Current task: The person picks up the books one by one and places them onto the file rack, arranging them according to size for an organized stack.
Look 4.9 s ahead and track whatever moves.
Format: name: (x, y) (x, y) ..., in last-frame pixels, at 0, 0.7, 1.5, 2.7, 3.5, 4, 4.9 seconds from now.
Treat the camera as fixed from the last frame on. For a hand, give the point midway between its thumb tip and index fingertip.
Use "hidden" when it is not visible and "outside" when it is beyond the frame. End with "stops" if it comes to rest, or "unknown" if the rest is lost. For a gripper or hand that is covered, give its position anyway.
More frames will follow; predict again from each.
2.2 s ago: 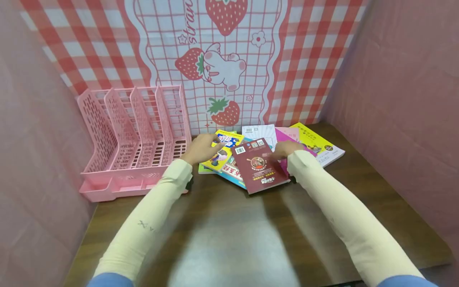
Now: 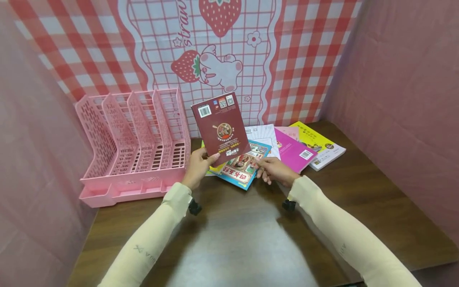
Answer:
dark red book: (221, 129) (196, 123) (174, 119) (151, 124) (124, 129) (107, 132) (85, 137)
left hand: (223, 153) (199, 148) (181, 146) (158, 149) (133, 155) (119, 157) (100, 163)
right hand: (259, 165) (236, 171) (189, 168) stops

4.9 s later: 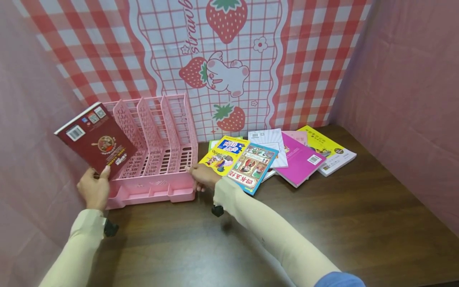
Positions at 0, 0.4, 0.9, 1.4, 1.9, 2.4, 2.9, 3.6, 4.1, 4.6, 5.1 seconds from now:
dark red book: (98, 141) (89, 143) (83, 143) (97, 145) (109, 149) stops
left hand: (110, 166) (102, 167) (97, 167) (106, 165) (113, 162) (113, 166) (115, 164) (110, 160) (114, 157) (132, 153) (171, 153)
right hand: (193, 173) (193, 173) (194, 173) (193, 174) (193, 174) (192, 174) (193, 174) (193, 174) (193, 174) (197, 175) (228, 169)

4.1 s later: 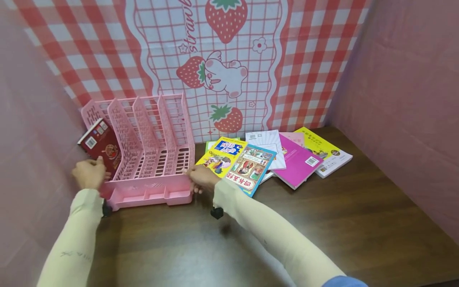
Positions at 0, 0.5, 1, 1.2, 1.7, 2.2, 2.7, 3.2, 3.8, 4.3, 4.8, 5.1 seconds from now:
blue-bordered illustrated book: (250, 170) (250, 170) (250, 170) (250, 170) (250, 170) (250, 170) (251, 166) (268, 156) (267, 153) (264, 150) (256, 151) (253, 150)
left hand: (108, 158) (127, 154) (168, 154) (183, 155) (204, 160) (206, 164) stops
right hand: (190, 176) (195, 177) (226, 170) (245, 170) (266, 181) (260, 182) (265, 175) (284, 164) (285, 161) (282, 160) (276, 161) (272, 160)

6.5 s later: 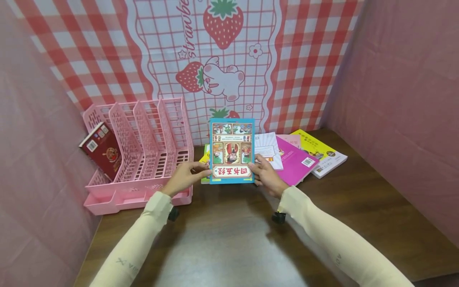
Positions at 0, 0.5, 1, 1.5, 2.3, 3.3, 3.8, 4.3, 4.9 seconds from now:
blue-bordered illustrated book: (232, 151) (229, 151) (227, 151) (212, 141) (180, 134) (171, 133) (166, 134) (154, 135) (140, 137)
left hand: (215, 170) (216, 170) (221, 171) (208, 163) (183, 156) (173, 155) (168, 155) (157, 157) (143, 159)
right hand: (252, 161) (250, 160) (247, 164) (240, 175) (216, 180) (191, 177) stops

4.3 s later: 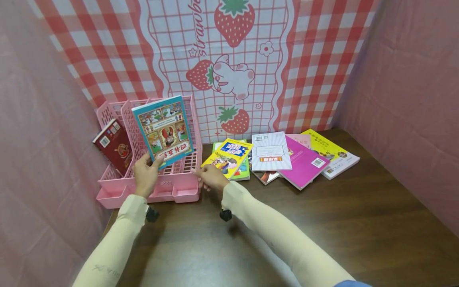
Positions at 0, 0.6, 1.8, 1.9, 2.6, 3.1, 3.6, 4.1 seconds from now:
blue-bordered illustrated book: (164, 132) (150, 134) (111, 138) (107, 138) (91, 141) (100, 142) (117, 146) (112, 145)
left hand: (167, 154) (153, 156) (118, 161) (116, 162) (104, 164) (107, 165) (113, 160) (114, 160)

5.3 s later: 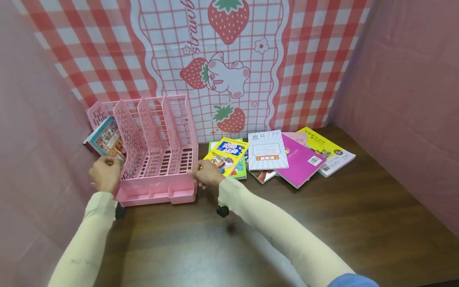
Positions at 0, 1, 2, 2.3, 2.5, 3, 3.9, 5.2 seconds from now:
white book with orange label: (267, 150) (267, 150) (267, 150) (267, 150) (267, 150) (267, 151) (274, 156) (272, 140)
left hand: (121, 158) (184, 153) (198, 160) (199, 160) (199, 161) (202, 158) (205, 161) (207, 160)
right hand: (197, 173) (204, 175) (252, 161) (270, 159) (282, 160) (286, 162) (300, 166) (297, 160)

